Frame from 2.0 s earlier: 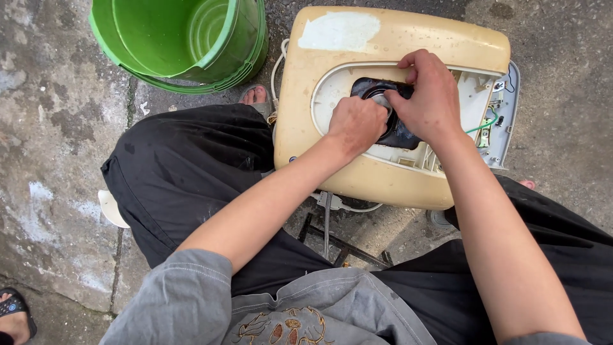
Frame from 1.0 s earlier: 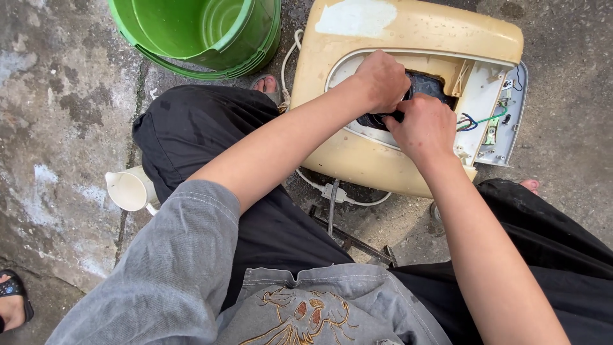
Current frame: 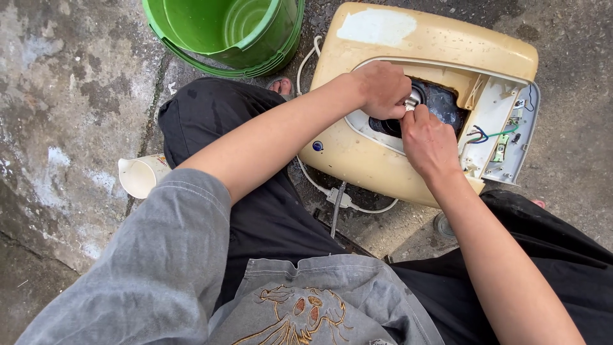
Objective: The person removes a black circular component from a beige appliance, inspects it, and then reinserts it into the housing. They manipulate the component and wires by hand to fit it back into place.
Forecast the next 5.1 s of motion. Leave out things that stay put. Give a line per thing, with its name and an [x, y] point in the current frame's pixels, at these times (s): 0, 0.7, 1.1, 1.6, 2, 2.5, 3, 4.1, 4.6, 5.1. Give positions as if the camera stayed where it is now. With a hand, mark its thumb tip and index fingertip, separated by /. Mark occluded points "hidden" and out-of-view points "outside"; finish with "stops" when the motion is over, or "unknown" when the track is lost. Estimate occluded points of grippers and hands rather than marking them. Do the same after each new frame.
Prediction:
black-ringed circular heating element: [406, 103] [405, 106] [402, 108] [399, 110] [398, 110] [401, 112] [397, 112] [397, 106] [399, 98] [398, 98]
left hand: [397, 108]/[387, 103] [398, 106]/[400, 104] [400, 104]/[395, 102] [399, 106]/[398, 105] [396, 108]/[395, 106] [400, 107]/[398, 103] [397, 109]/[398, 102] [391, 101]/[392, 99] [388, 103]/[390, 102] [387, 108]/[391, 110]
right hand: [409, 119]/[415, 120] [411, 116]/[418, 122] [398, 139]/[407, 116] [399, 138]/[406, 112] [402, 142]/[403, 120] [399, 144]/[402, 115] [396, 142]/[397, 116] [402, 122]/[402, 114] [403, 102]/[401, 107] [403, 105]/[398, 108]

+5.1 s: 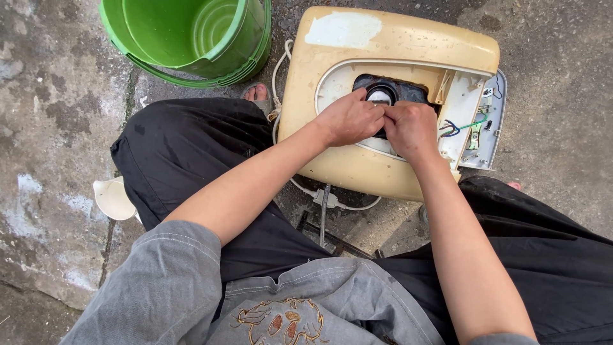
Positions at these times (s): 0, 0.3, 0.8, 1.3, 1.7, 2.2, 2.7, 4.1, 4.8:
left hand: [369, 114]/[374, 115] [371, 121]/[368, 114] [373, 90]/[369, 89] [381, 89]/[389, 57] [384, 89]/[391, 50] [357, 111]/[362, 96] [363, 119]/[360, 109] [375, 116]/[374, 110] [373, 116]/[374, 110]
right hand: [385, 110]/[380, 114] [381, 110]/[378, 113] [378, 114]/[376, 114] [382, 112]/[379, 108] [382, 115]/[380, 112] [383, 111]/[380, 106] [389, 100]/[383, 94] [386, 96]/[382, 93] [389, 95]/[386, 94]

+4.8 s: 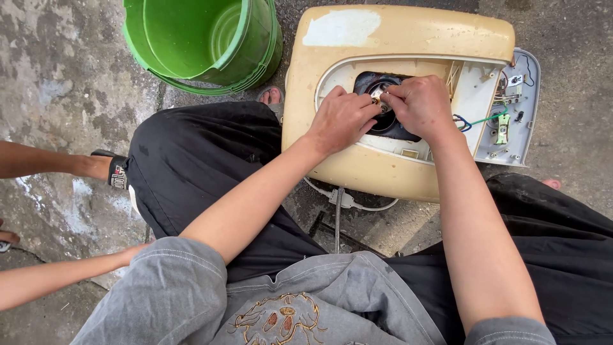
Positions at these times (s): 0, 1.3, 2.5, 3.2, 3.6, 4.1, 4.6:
left hand: [374, 120]/[373, 113] [374, 110]/[374, 113] [372, 118]/[373, 123] [360, 106]/[362, 105] [357, 114]/[362, 104] [357, 110]/[357, 106] [378, 129]/[361, 121]
right hand: [388, 97]/[385, 96] [386, 103]/[378, 105] [382, 113]/[380, 115] [378, 110]/[376, 110] [378, 108]/[376, 105] [384, 106]/[380, 104] [386, 104]/[383, 103]

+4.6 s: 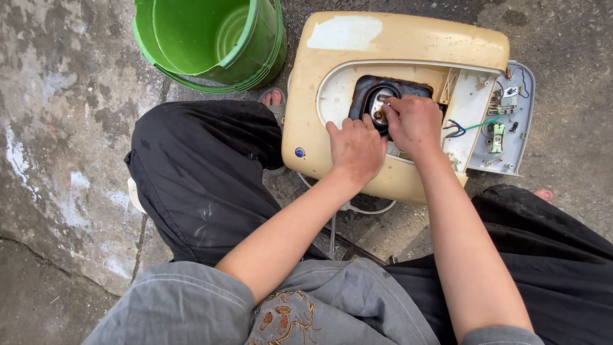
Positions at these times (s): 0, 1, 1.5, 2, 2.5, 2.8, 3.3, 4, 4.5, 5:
left hand: [380, 134]/[363, 126] [385, 131]/[358, 104] [380, 133]/[361, 118] [375, 135]/[362, 110] [362, 115]/[370, 96] [366, 113]/[378, 96] [384, 94]/[377, 93] [377, 115]/[370, 113] [382, 125]/[378, 117] [381, 111]/[369, 118]
right hand: [389, 110]/[385, 109] [387, 109]/[392, 117] [385, 106]/[389, 116] [386, 105]/[390, 116] [384, 114]/[390, 125] [386, 118]/[391, 128] [389, 120]/[388, 122] [391, 112]/[390, 113] [395, 103]/[395, 112] [394, 105]/[396, 116]

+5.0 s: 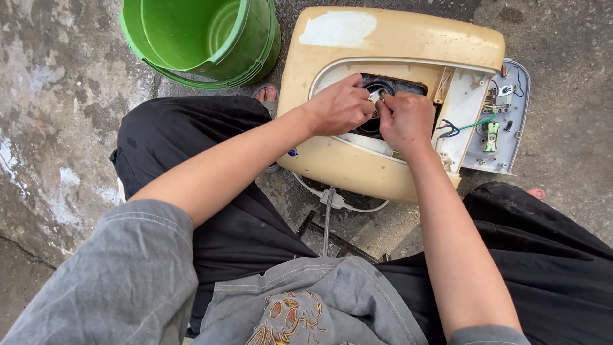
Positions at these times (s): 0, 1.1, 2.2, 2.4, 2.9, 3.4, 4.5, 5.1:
black-ringed circular heating element: [376, 103] [374, 107] [372, 116] [375, 118] [379, 114] [381, 105] [379, 106] [377, 111]
left hand: [369, 108]/[357, 114] [374, 107]/[365, 107] [369, 107]/[370, 105] [373, 111]/[375, 106] [375, 109]/[377, 105] [370, 116]/[372, 115] [363, 117]/[365, 119] [362, 118]/[364, 123]
right hand: [383, 101]/[385, 112] [382, 107]/[380, 108] [375, 126]/[378, 128] [373, 128]/[379, 138] [374, 127]/[374, 136] [379, 130]/[385, 120] [380, 114]/[378, 114] [374, 138]/[389, 129]

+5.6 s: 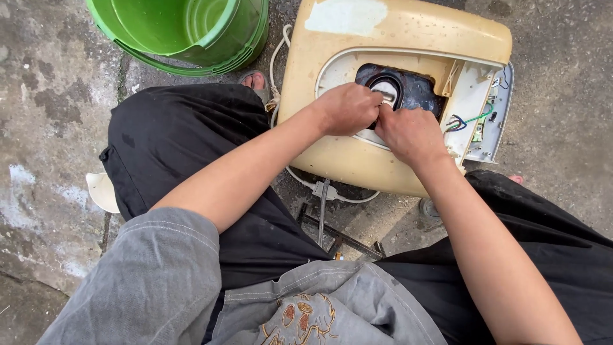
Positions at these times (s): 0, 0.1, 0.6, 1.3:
left hand: [367, 112]/[362, 113] [373, 103]/[368, 103] [381, 96]/[377, 91] [383, 94]/[366, 91]
right hand: [381, 122]/[393, 122] [385, 120]/[395, 121] [384, 118]/[395, 118] [390, 126]/[402, 133]

